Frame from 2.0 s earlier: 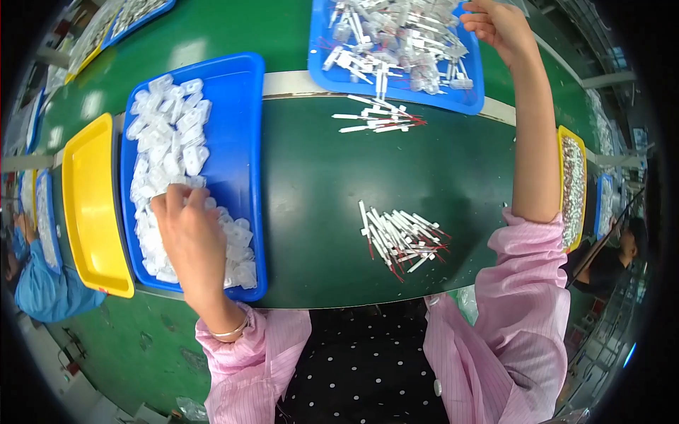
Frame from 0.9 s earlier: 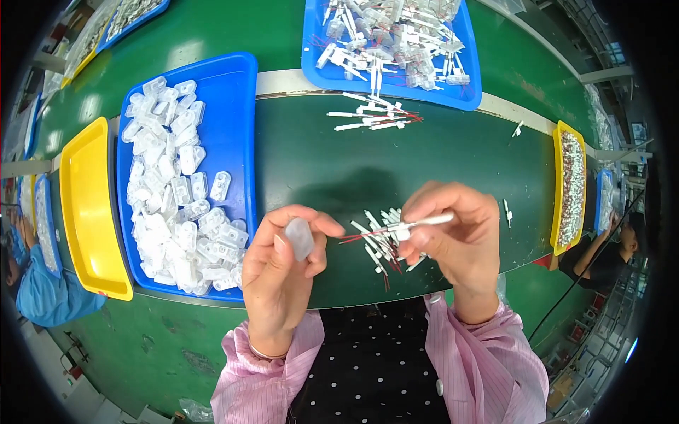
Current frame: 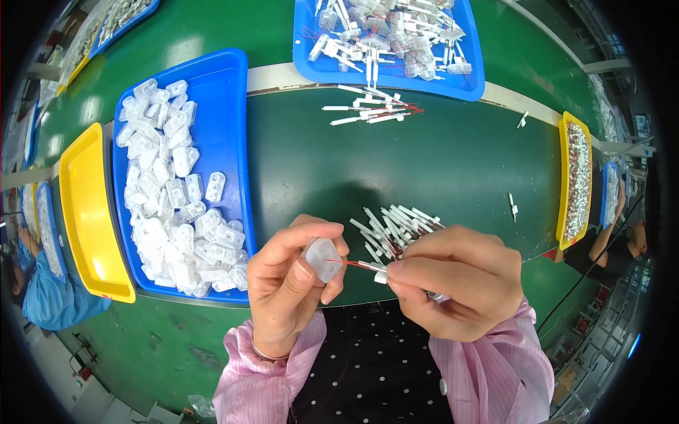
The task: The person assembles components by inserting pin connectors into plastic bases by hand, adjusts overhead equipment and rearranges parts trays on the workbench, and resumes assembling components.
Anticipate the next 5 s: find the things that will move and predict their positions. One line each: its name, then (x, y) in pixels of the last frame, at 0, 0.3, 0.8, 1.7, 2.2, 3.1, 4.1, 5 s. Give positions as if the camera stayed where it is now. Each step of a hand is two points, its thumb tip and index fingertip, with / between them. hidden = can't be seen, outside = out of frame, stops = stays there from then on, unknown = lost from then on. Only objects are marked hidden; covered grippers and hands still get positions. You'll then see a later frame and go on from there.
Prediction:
translucent plastic base: (323, 260) (322, 258) (317, 258) (322, 264) (334, 273) (298, 234) (359, 273) (354, 278)
white pin connector with red wire: (380, 270) (380, 272) (383, 289) (372, 299) (371, 277) (336, 242) (397, 301) (398, 297)
white pin connector with dark wire: (512, 206) (512, 206) (512, 206) (512, 206) (512, 206) (512, 206) (441, 268) (430, 273)
left hand: (301, 264)/(336, 224) (301, 263)/(335, 223) (283, 257)/(327, 220) (302, 274)/(328, 227) (340, 295)/(343, 252) (305, 255)/(304, 220) (357, 290)/(362, 242) (357, 298)/(355, 248)
right hand: (403, 274)/(404, 269) (404, 279)/(404, 269) (400, 291)/(399, 290) (384, 305)/(383, 316) (385, 279)/(384, 268) (520, 211)/(528, 196) (454, 272)/(457, 258) (447, 282)/(456, 277)

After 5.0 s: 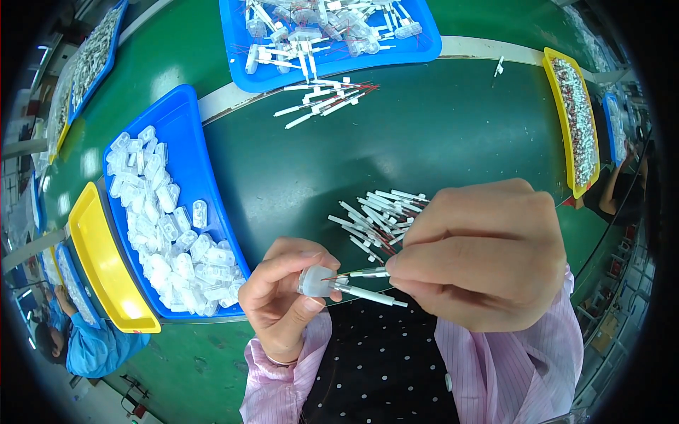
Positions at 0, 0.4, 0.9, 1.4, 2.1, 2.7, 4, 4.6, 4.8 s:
translucent plastic base: (317, 281) (311, 281) (325, 275) (328, 273) (311, 269) (273, 241) hidden hidden hidden
white pin connector with dark wire: (371, 273) (364, 282) (353, 268) (342, 270) (322, 268) (289, 240) hidden hidden hidden
translucent plastic base: hidden hidden hidden hidden hidden hidden (164, 237) (313, 260) (307, 262)
white pin connector with dark wire: (499, 68) (499, 68) (499, 68) (499, 68) (499, 68) (499, 68) hidden (342, 282) (338, 288)
left hand: (324, 300)/(312, 251) (323, 301)/(307, 255) (336, 286)/(310, 253) (346, 283)/(317, 259) (330, 280)/(301, 257) (294, 254)/(266, 216) (158, 231)/(159, 226) (302, 267)/(319, 249) (335, 282)/(332, 259)
right hand: (415, 274)/(417, 269) (404, 285)/(410, 282) (389, 262)/(390, 256) (361, 263)/(378, 267) (354, 290)/(351, 263) (330, 233)/(323, 237) (507, 74)/(506, 70) (351, 280)/(323, 271) (353, 277)/(322, 270)

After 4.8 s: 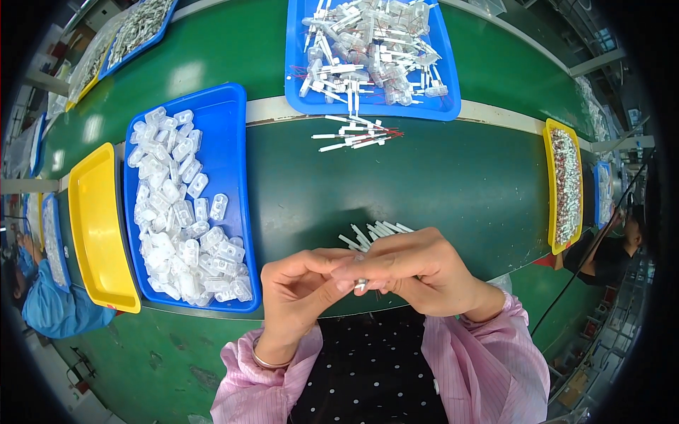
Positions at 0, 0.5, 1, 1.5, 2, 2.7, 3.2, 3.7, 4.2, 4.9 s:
translucent plastic base: (332, 262) (319, 262) (322, 268) (327, 267) (335, 279) (244, 223) (258, 241) (303, 261) (302, 266) (318, 270)
white pin connector with dark wire: (361, 284) (371, 264) (369, 270) (361, 256) (352, 273) (273, 196) (285, 218) (321, 262) (336, 269) (360, 271)
white pin connector with red wire: hidden hidden hidden hidden hidden hidden hidden (387, 261) (364, 284) (362, 265)
left hand: (347, 287)/(350, 265) (297, 271)/(314, 224) (313, 285)/(319, 243) (332, 278)/(320, 239) (342, 300)/(331, 265) (248, 232)/(233, 215) (256, 254)/(248, 232) (298, 277)/(309, 235) (301, 284)/(310, 244) (327, 293)/(324, 253)
right hand: (367, 281)/(346, 269) (396, 270)/(398, 252) (402, 282)/(400, 262) (386, 258)/(387, 240) (382, 267)/(371, 268) (402, 191)/(403, 184) (366, 242)/(367, 237) (392, 266)/(390, 249) (396, 302)/(397, 286) (360, 278)/(353, 265)

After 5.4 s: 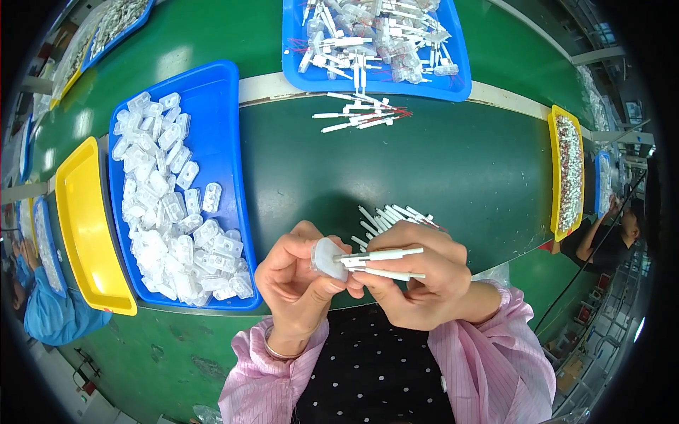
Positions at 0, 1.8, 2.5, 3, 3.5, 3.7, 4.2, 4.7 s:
blue tray of assembled components: (375, 36) (397, 5) (345, 147) (364, 67) outside outside outside (369, 3)
left hand: (347, 284)/(332, 249) (154, 214)/(152, 178) outside (186, 22)/(204, 7) (288, 22)/outside (319, 43)/(278, 18) (314, 65)/(295, 66) (301, 69)/(277, 54)
right hand: (363, 270)/(365, 258) (474, 72)/(477, 70) (503, 127)/(492, 121) (498, 64)/(469, 55) (470, 27)/(430, 14) (448, 20)/(431, 10) (443, 21)/(432, 12) (440, 22)/(429, 19)

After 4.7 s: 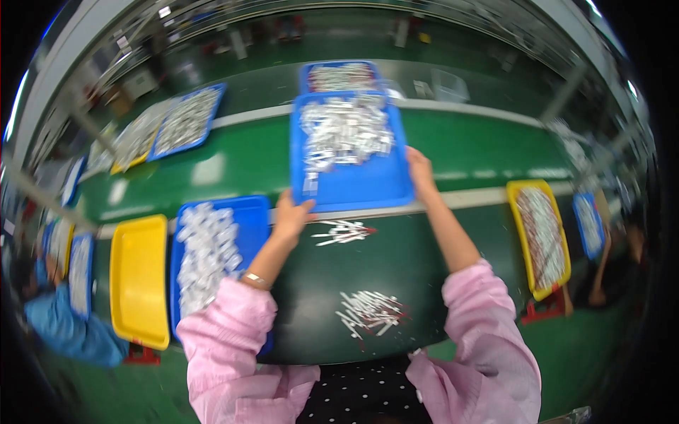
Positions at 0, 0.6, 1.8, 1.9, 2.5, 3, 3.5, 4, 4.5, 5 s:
blue tray of dark-wired pin connectors: (188, 121) (188, 121) (188, 121) (188, 121) (182, 126) (191, 112) (375, 158) (468, 264) (465, 260) (472, 265)
left hand: (308, 201)/(293, 189) (330, 222)/(319, 187) (225, 402)/(214, 364) (203, 394)/(191, 359) (181, 374)/(173, 349) (188, 397)/(179, 373) (349, 379)/(366, 362) (392, 320)/(401, 304) (384, 312)/(389, 295) (378, 314)/(381, 298)
right hand: (405, 149)/(399, 147) (424, 187)/(428, 182) (278, 114)/(276, 119) (231, 129)/(233, 132) (205, 132)/(205, 129) (230, 116)/(228, 107) (471, 213)/(455, 186) (507, 319)/(503, 301) (515, 300)/(513, 286) (521, 134)/(522, 118)

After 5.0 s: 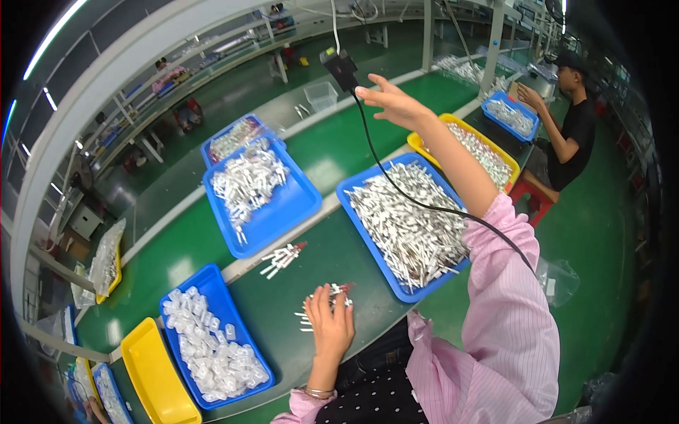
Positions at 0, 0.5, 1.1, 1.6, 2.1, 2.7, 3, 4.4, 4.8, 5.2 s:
yellow tray of red-wired pin connectors: (475, 154) (475, 154) (475, 154) (475, 154) (475, 154) (475, 154) (475, 154) (475, 154) (464, 163) (462, 159)
black adapter box with cables: (341, 69) (279, 85) (353, 28) outside outside outside outside outside outside outside
left hand: (348, 308)/(341, 294) (353, 308)/(346, 294) (265, 227)/(255, 206) (226, 12)/outside outside outside outside outside outside (368, 8)/outside
right hand: (358, 94)/(369, 80) (289, 89)/(286, 83) (346, 33)/(355, 34) outside outside outside outside (489, 123)/(488, 126) (506, 190)/(503, 199) (502, 183)/(500, 184)

